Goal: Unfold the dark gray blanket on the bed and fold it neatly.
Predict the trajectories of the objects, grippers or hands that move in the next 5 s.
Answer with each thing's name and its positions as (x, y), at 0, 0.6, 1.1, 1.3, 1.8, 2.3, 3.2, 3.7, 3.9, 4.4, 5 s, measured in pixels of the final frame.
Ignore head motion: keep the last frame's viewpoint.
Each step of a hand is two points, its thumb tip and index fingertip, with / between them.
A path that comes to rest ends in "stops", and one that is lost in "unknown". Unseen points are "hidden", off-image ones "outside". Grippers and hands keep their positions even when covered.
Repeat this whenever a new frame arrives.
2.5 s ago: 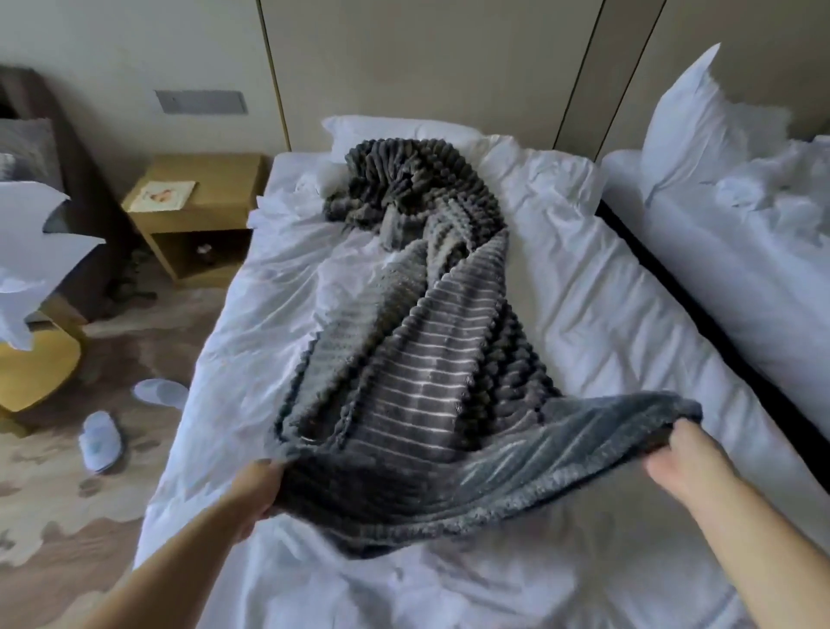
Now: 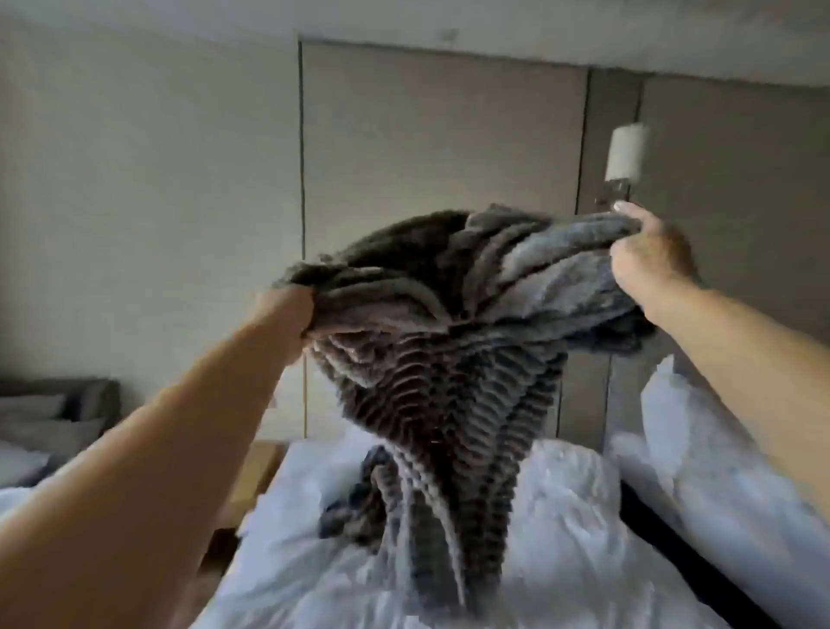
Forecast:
dark gray ribbed blanket: (454, 357) (428, 578) outside outside outside hidden outside outside outside outside outside
left hand: (301, 292)/(311, 292) outside/(152, 626) outside outside unknown
right hand: (624, 248)/(612, 215) outside outside outside unknown

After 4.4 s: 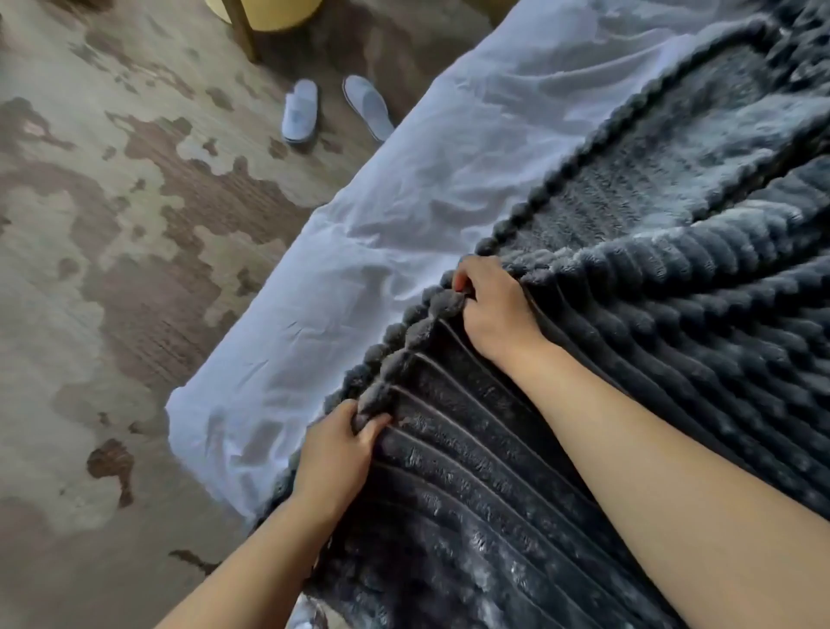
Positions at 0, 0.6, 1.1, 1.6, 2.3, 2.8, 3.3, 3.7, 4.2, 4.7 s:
dark gray ribbed blanket: (622, 318) (664, 291) (691, 246) (659, 332) outside (824, 484) (661, 455) (701, 351) (686, 318) (730, 246)
left hand: (380, 410)/(365, 426) (455, 335)/(438, 320) (443, 278)/(445, 285) (530, 246)/(506, 260) (606, 135)/(610, 182) (475, 294)/(468, 289) (351, 428)/(358, 395) (484, 364)/(487, 335) (549, 380)/(543, 378) (481, 242)/(487, 255)
right hand: (480, 302)/(459, 290) (563, 249)/(593, 257) (569, 217)/(559, 198) (761, 491)/(779, 505) outside outside outside (661, 397)/(638, 381) (628, 335)/(660, 350) (631, 156)/(620, 152)

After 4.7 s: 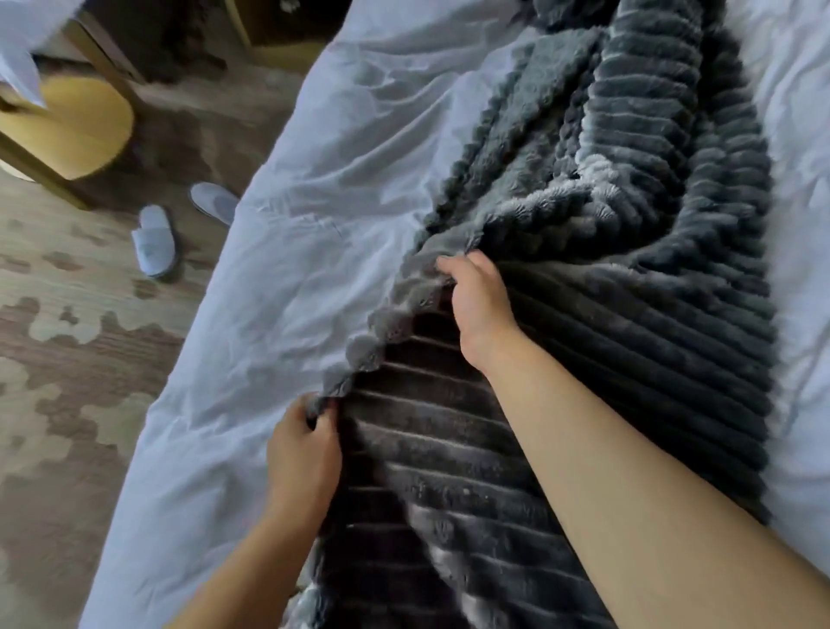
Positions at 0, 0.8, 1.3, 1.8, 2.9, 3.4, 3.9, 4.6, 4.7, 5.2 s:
dark gray ribbed blanket: (571, 318) (559, 378) (724, 522) outside outside (557, 589) (551, 415) (564, 370) (560, 364) (572, 434)
left hand: (325, 399)/(336, 414) (417, 382)/(422, 407) (269, 358)/(300, 378) unknown
right hand: (436, 259)/(425, 257) (701, 472)/(712, 486) outside unknown

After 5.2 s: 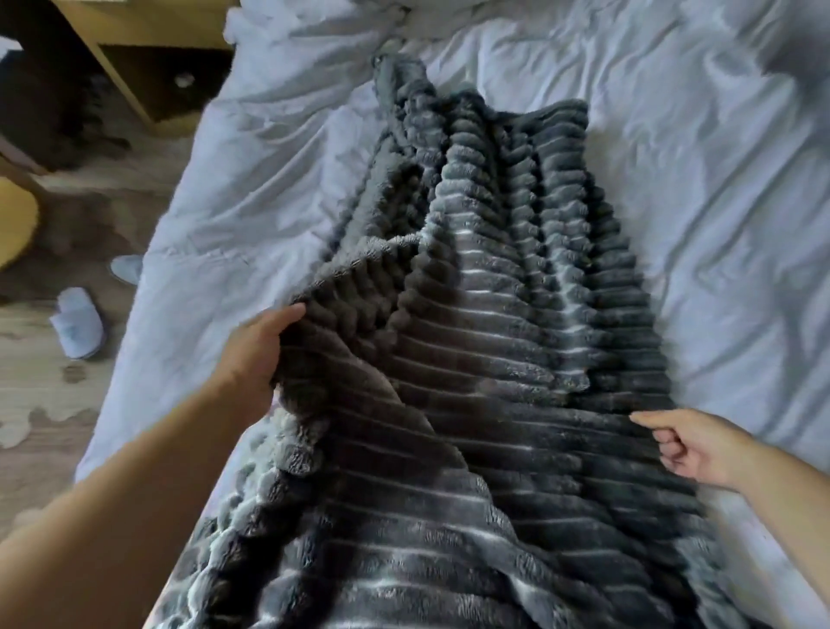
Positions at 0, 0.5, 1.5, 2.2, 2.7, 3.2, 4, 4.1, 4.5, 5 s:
dark gray ribbed blanket: (480, 383) (482, 398) (680, 279) outside outside (490, 579) (422, 380) (415, 371) (416, 353) (486, 353)
left hand: (308, 310)/(315, 317) (317, 378)/(302, 391) outside (90, 356)/(102, 318) outside (260, 603)/(237, 600) (353, 285)/(340, 294) (368, 261)/(356, 280) (384, 234)/(386, 242) (460, 32)/(519, 23)
right hand: (637, 426)/(646, 427) (650, 460)/(653, 462) outside outside outside (652, 624)/outside (409, 257)/(428, 259) (398, 262)/(418, 278) (430, 255)/(425, 230) (487, 87)/(477, 13)

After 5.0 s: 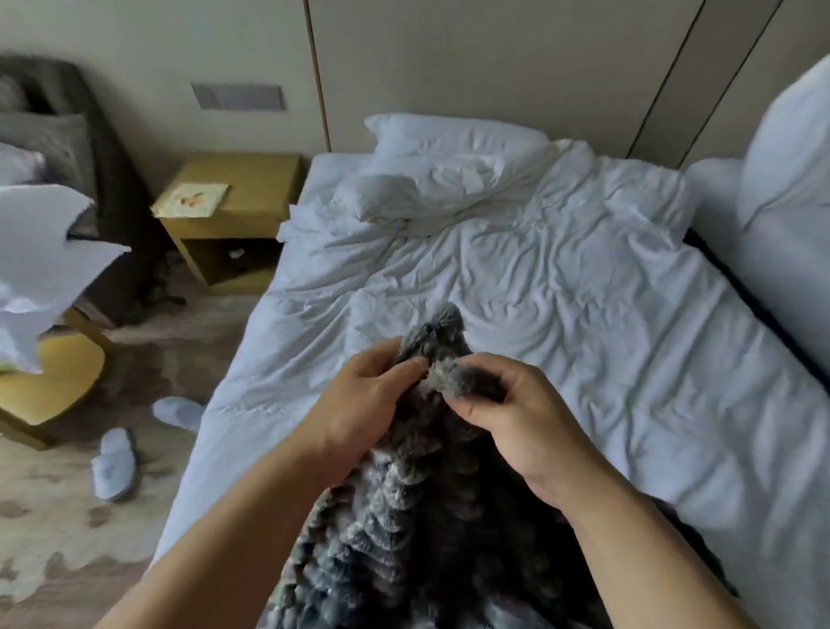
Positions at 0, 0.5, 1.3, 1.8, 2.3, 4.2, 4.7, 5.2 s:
dark gray ribbed blanket: (447, 512) hidden hidden hidden outside outside (480, 359) (464, 354)

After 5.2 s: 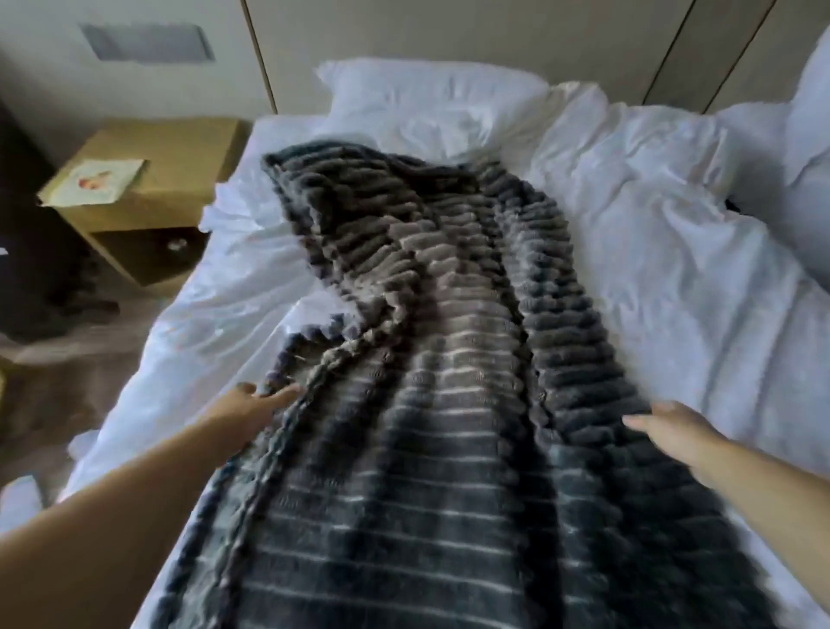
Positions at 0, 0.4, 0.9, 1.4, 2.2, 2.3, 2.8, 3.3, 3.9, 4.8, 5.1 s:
dark gray ribbed blanket: (447, 402) (455, 418) (463, 498) outside outside outside outside outside hidden hidden hidden
left hand: (301, 385)/(263, 400) (278, 390)/(267, 400) (242, 622)/outside outside outside outside outside outside unknown
right hand: (618, 417)/(653, 407) (653, 416)/(672, 430) outside outside outside outside outside outside unknown

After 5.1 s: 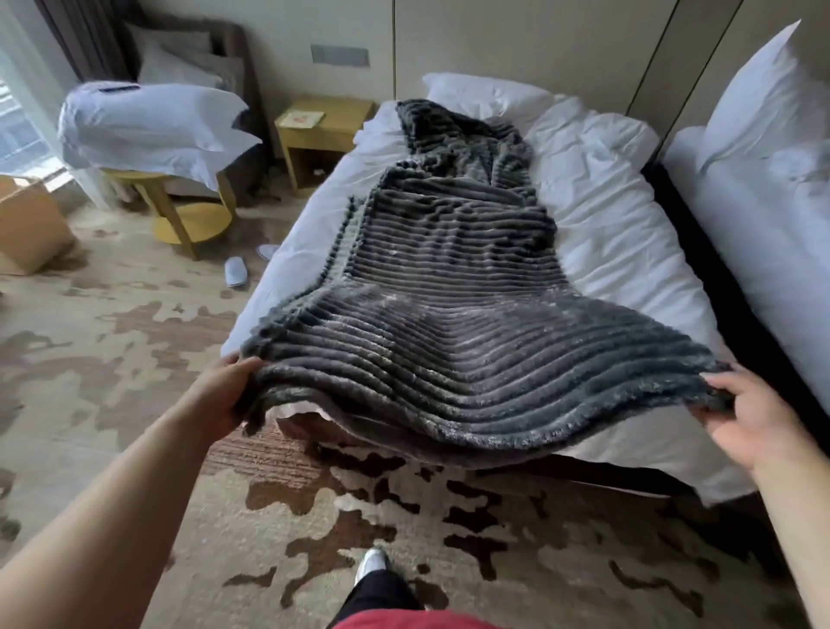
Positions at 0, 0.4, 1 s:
dark gray ribbed blanket: (454, 292) (465, 338) (479, 314)
left hand: (271, 365)/(284, 356) (279, 455)/(283, 450) (259, 432)/(258, 413)
right hand: (699, 384)/(698, 363) (673, 494)/(676, 485) (694, 473)/(702, 463)

